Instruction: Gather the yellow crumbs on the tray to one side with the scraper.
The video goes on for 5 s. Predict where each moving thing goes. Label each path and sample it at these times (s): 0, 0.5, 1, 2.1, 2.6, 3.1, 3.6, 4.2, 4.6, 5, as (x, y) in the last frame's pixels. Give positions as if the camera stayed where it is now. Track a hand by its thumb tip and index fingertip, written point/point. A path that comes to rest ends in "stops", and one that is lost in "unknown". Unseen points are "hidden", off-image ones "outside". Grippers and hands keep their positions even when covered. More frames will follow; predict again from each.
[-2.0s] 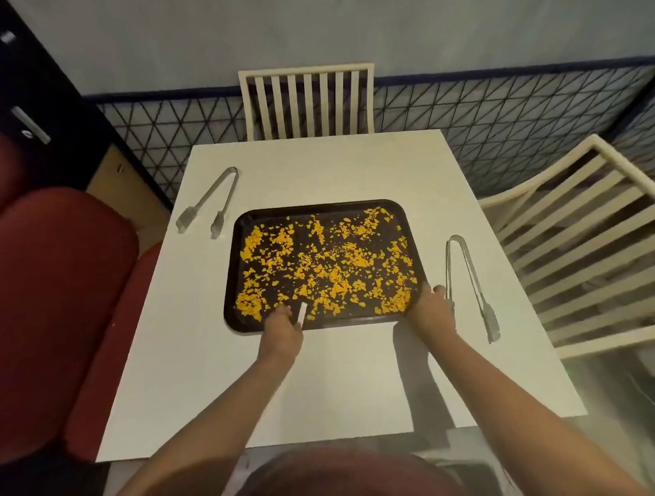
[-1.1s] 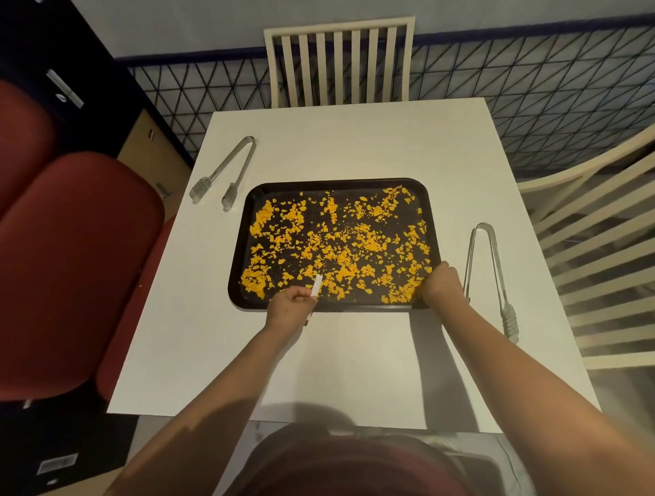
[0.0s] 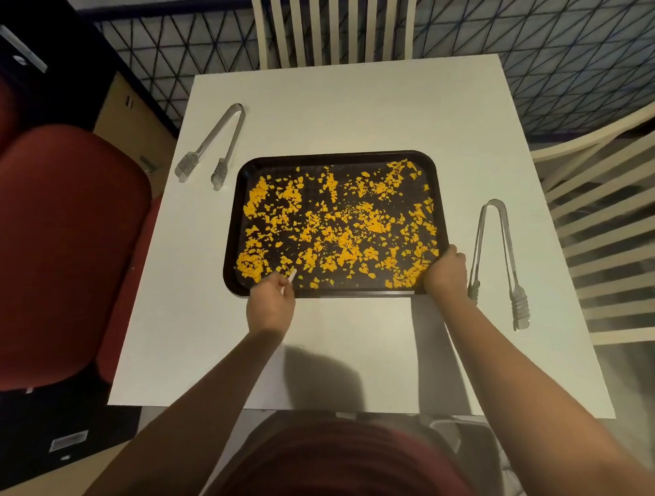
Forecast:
small white scraper: (292, 276) (333, 275) (327, 264) (248, 231) (258, 227) (270, 251) (273, 242) (242, 234) (259, 238) (268, 242)
left hand: (288, 282)/(287, 285) (324, 282)/(323, 287) (328, 270)/(324, 269) (232, 231)/(241, 226) (252, 232)/(254, 222) (269, 262)/(268, 261) (277, 254)/(275, 252) (235, 240)/(237, 237) (251, 246)/(252, 242) (273, 254)/(270, 252)

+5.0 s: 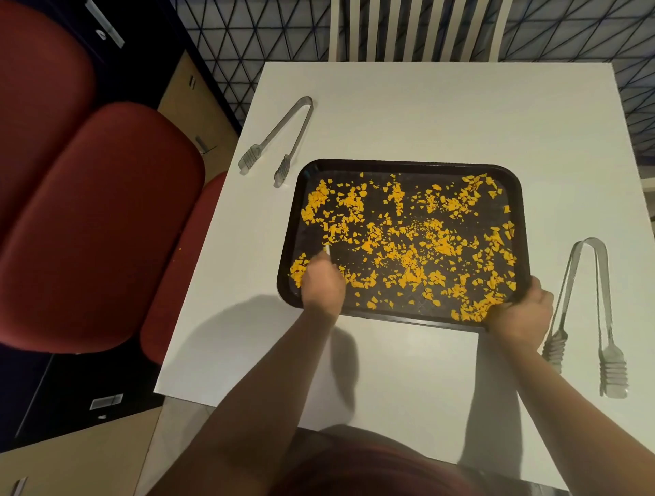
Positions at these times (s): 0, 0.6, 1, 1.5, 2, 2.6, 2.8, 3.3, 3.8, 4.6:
small white scraper: (326, 251) (304, 247) (384, 281) (372, 273) (352, 263) (331, 256) (393, 270) (355, 267) (346, 293) (388, 310)
left hand: (331, 265)/(327, 261) (312, 259)/(308, 257) (381, 287)/(376, 286) (374, 283)/(369, 280) (352, 277)/(347, 272) (334, 271)/(330, 266) (388, 283)/(383, 277) (352, 279)/(352, 274) (333, 294)/(338, 294) (379, 306)/(380, 313)

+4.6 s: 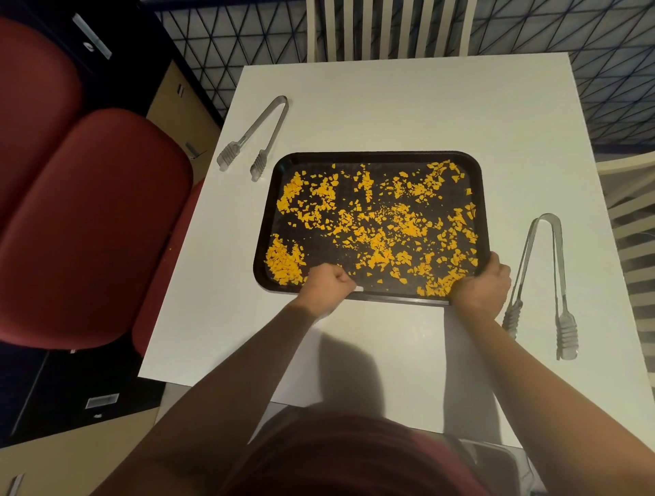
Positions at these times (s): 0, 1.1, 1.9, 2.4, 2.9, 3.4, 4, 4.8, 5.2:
small white scraper: (356, 288) (352, 276) (337, 279) (312, 268) (302, 271) (301, 262) (308, 269) (301, 265) (313, 266)
left hand: (348, 285)/(348, 291) (340, 279)/(341, 284) (336, 282)/(332, 283) (310, 273)/(306, 269) (305, 273)/(300, 269) (296, 267)/(293, 268) (303, 275)/(303, 278) (300, 272)/(300, 273) (308, 274)/(308, 271)

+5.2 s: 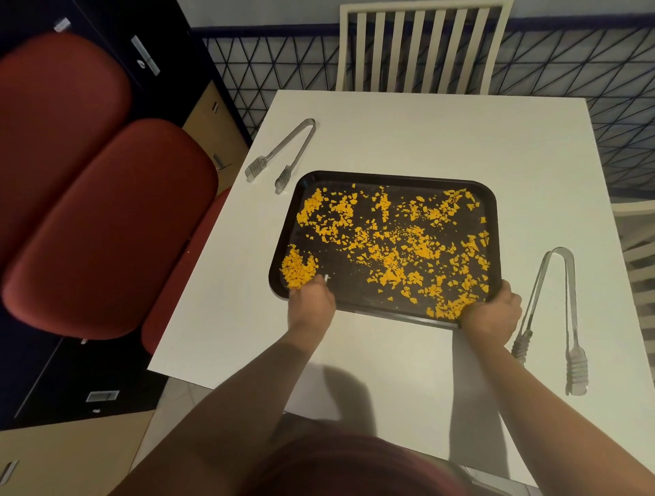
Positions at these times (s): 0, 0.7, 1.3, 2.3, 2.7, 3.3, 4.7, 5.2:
small white scraper: (326, 278) (332, 276) (319, 263) (299, 207) (314, 183) (310, 223) (307, 195) (297, 199)
left hand: (321, 285)/(321, 282) (325, 284)/(323, 283) (322, 271)/(318, 271) (292, 208)/(295, 203) (300, 181)/(311, 180) (300, 211)/(310, 212) (299, 206)/(301, 203) (291, 208)/(292, 208)

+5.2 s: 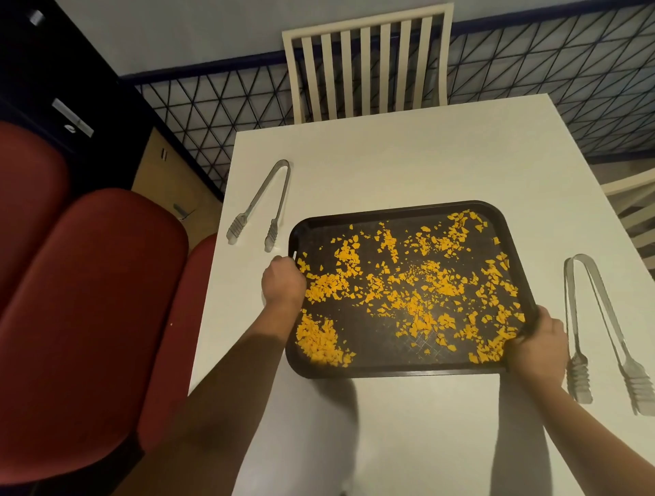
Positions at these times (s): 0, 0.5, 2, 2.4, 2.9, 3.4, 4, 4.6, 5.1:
small white scraper: (295, 257) (311, 272) (301, 285) (306, 287) (298, 254) (313, 254) (330, 274) (338, 272) (342, 289)
left hand: (290, 269)/(290, 267) (302, 279)/(303, 271) (301, 296)/(300, 293) (305, 296)/(302, 290) (297, 264)/(294, 257) (304, 262)/(309, 252) (316, 274)/(326, 268) (323, 270)/(333, 266) (323, 280)/(341, 274)

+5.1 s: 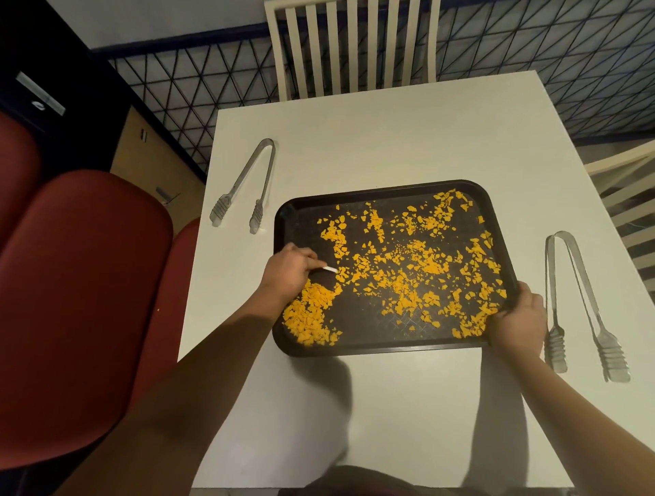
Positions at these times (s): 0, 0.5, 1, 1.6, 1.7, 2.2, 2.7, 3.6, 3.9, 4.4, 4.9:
small white scraper: (329, 269) (336, 286) (342, 283) (319, 279) (317, 292) (312, 231) (325, 209) (344, 215) (352, 217) (345, 243) (339, 267)
left hand: (310, 261)/(327, 255) (320, 278)/(334, 276) (326, 276)/(340, 275) (304, 278)/(313, 275) (304, 286)/(314, 283) (295, 234)/(305, 224) (314, 212)/(320, 205) (326, 212)/(340, 206) (332, 215)/(345, 211) (321, 237)/(336, 232) (317, 265)/(333, 261)
right hand: (510, 309)/(521, 286) (509, 312)/(519, 284) (510, 310)/(519, 284) (508, 309)/(519, 284) (508, 309)/(520, 284) (511, 304)/(520, 280) (503, 297)/(513, 273) stops

